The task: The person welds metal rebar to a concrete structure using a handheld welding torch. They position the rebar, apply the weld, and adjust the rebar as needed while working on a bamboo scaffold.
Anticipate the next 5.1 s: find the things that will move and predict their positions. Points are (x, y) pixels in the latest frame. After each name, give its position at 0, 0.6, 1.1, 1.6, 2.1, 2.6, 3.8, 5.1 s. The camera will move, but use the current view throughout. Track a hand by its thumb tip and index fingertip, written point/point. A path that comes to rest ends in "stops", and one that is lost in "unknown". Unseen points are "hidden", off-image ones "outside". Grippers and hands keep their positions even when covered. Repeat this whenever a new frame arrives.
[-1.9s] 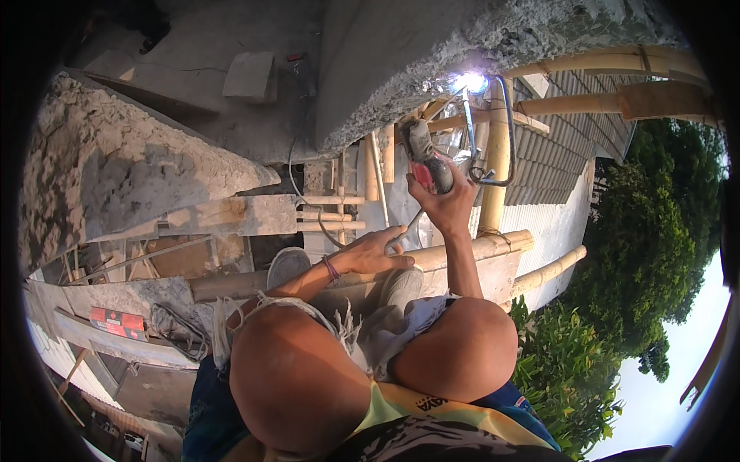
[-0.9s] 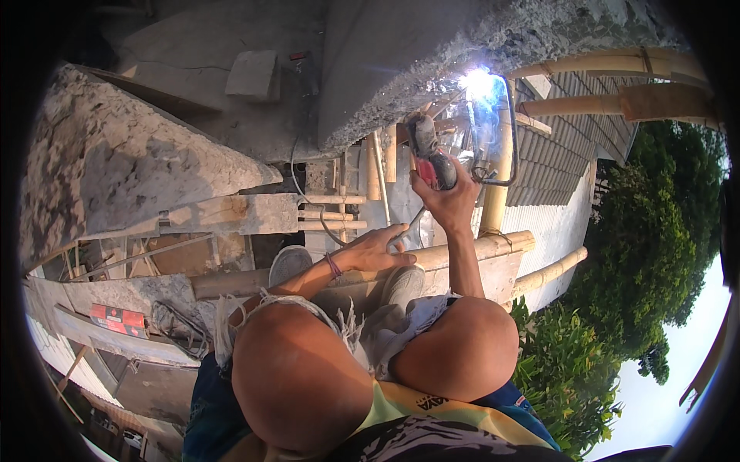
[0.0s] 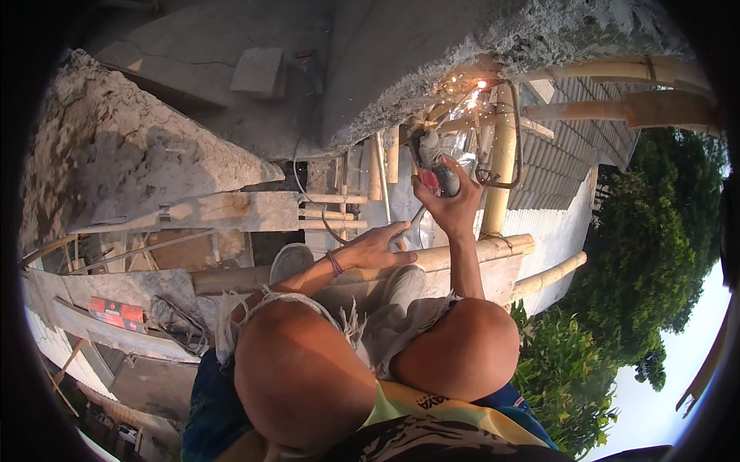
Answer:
red and black welding electrode holder: (435, 169) (381, 220) (371, 225) (448, 210) (452, 178) (453, 170) stops
gray welding cable: (407, 229) (339, 255) (344, 247) (397, 256) (407, 262) stops
left hand: (415, 262)/(403, 227) (408, 247)/(410, 248) (406, 256)/(408, 238) (387, 275)/(377, 257) (404, 268)/(387, 258) stops
right hand: (417, 180)/(436, 157) (390, 241)/(395, 214) (395, 248)/(400, 223) (423, 228)/(443, 207) (446, 197)/(462, 189) (446, 188)/(460, 181) (447, 188)/(464, 179) (439, 184)/(453, 174)

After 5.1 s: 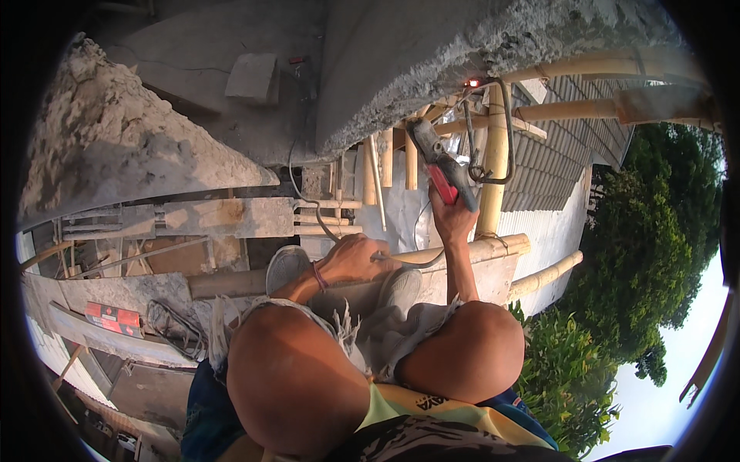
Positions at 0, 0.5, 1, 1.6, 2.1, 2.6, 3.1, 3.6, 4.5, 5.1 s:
red and black welding electrode holder: (444, 169) (443, 162) (443, 158) (430, 172) (436, 164) (440, 155) (441, 152) (440, 150) (442, 149) (441, 155)
left hand: (400, 269)/(381, 261) (400, 266)/(382, 258) (399, 266)/(382, 258) (398, 266)/(379, 260) (393, 262)/(387, 250) stops
right hand: (433, 184)/(447, 174) (433, 179)/(448, 164) (435, 175)/(446, 163) (422, 184)/(435, 177) (428, 172)/(439, 163) (428, 163)/(440, 158) (428, 161)/(441, 157) (429, 159)/(440, 155) (429, 161)/(443, 154) (428, 164)/(439, 160)

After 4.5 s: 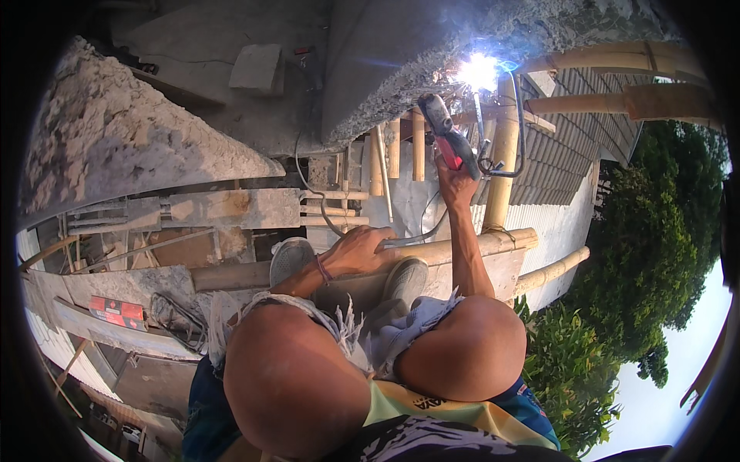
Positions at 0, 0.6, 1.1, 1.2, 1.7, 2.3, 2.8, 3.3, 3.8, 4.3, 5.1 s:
red and black welding electrode holder: (450, 140) (448, 146) (449, 143) (450, 142) (451, 140) (451, 139) (447, 140) (421, 169) (443, 151) (448, 145) (450, 141)
gray welding cable: (402, 241) (403, 242) (404, 240) (403, 239) (404, 239) (404, 239) (402, 245) (397, 257) (403, 248) stops
left hand: (398, 255)/(393, 238) (397, 256)/(392, 239) (398, 256)/(393, 238) (398, 255)/(394, 238) (397, 255)/(393, 237) (398, 255)/(394, 238) (394, 257)/(389, 243) (389, 266)/(386, 252) (398, 258)/(395, 245) stops
right hand: (437, 152)/(451, 145) (435, 154)/(447, 151) (437, 151)/(448, 147) (436, 149)/(449, 146) (438, 149)/(449, 145) (439, 150)/(450, 140) (435, 154)/(446, 145) (419, 178)/(432, 178) (440, 162)/(449, 158) (444, 160)/(456, 149) (444, 157)/(457, 146)

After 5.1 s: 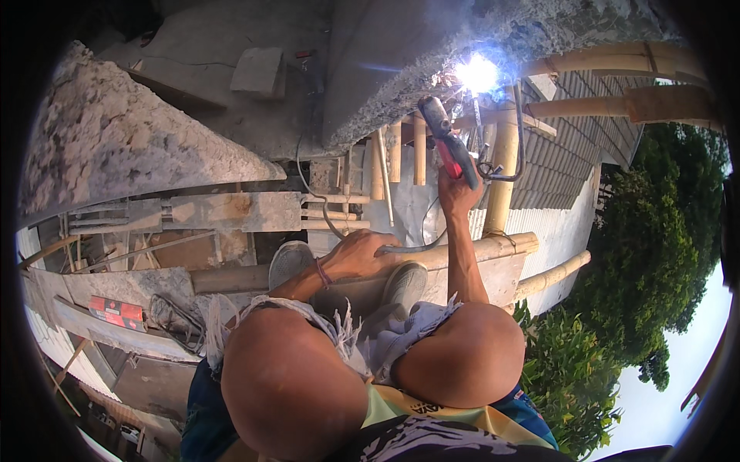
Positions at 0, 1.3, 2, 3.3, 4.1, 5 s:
red and black welding electrode holder: (450, 146) (442, 152) (463, 231) (478, 251) (476, 232) (573, 214)
rectangular bent rebar loop: hidden hidden hidden (166, 315) (145, 337) (363, 129)
gray welding cable: (404, 249) (404, 251) (365, 286) (444, 211) stops
left hand: (399, 259)/(396, 246) (395, 262)/(394, 250) (361, 281)/(362, 273) (172, 330)/(168, 332) (169, 365)/(163, 364) unknown
right hand: (443, 161)/(457, 150) (437, 172)/(451, 157) (446, 249)/(445, 245) (481, 225)/(480, 231) (478, 219)/(475, 226) (585, 199)/(575, 204)

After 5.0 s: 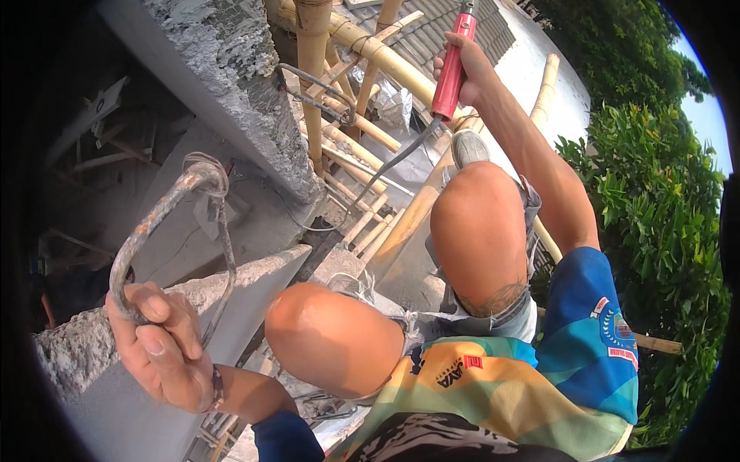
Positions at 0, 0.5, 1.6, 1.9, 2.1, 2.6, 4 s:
red and black welding electrode holder: (456, 55) (419, 52) (397, 55) (416, 47) (431, 46) (411, 21) (425, 26)
rectangular bent rebar loop: (179, 248) (218, 120) (301, 12) (271, 12) (266, 25) (283, 45) (440, 71)
left hand: (143, 332)/(155, 298) (189, 63)/(200, 116) (346, 27)/(298, 66) (337, 44)/(293, 73) (343, 57)/(285, 78) (328, 66)/(250, 54) (399, 24)/(396, 41)
right hand: (447, 36)/(448, 48) (406, 41)/(406, 51) (386, 55)/(388, 61) (406, 49)/(407, 56) (420, 42)/(424, 52) (400, 14)/(401, 27) (429, 19)/(420, 30)

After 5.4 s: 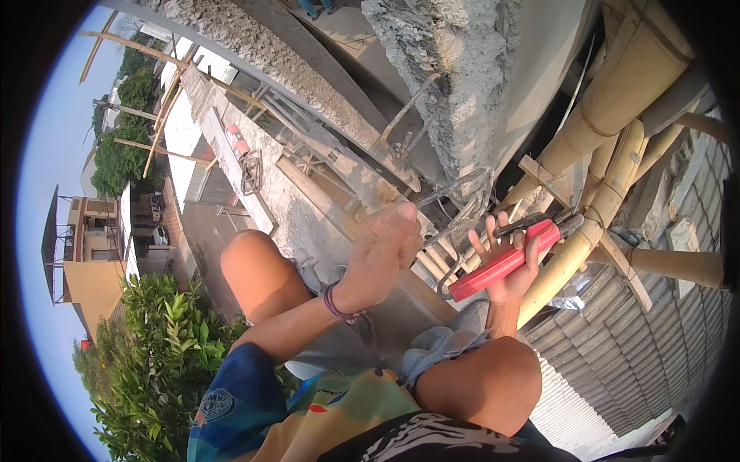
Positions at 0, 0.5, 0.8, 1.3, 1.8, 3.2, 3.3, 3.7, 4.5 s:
rectangular bent rebar loop: (449, 206) (364, 30) (347, 35) (356, 36) outside outside outside outside outside
left hand: (404, 206)/(393, 245) (301, 28)/(306, 74) (295, 40)/(305, 85) (307, 39)/(313, 85) (226, 20)/(247, 74) (217, 3)/(232, 54) (218, 0)/(235, 53) outside/(247, 35) outside/(250, 36)
right hand: (537, 235)/(519, 252) (543, 239)/(528, 252) (542, 239)/(526, 253) (530, 234)/(517, 249) (534, 233)/(520, 249) (525, 234)/(514, 225) (525, 235)/(514, 226) (523, 232)/(514, 225) (536, 232)/(524, 218)

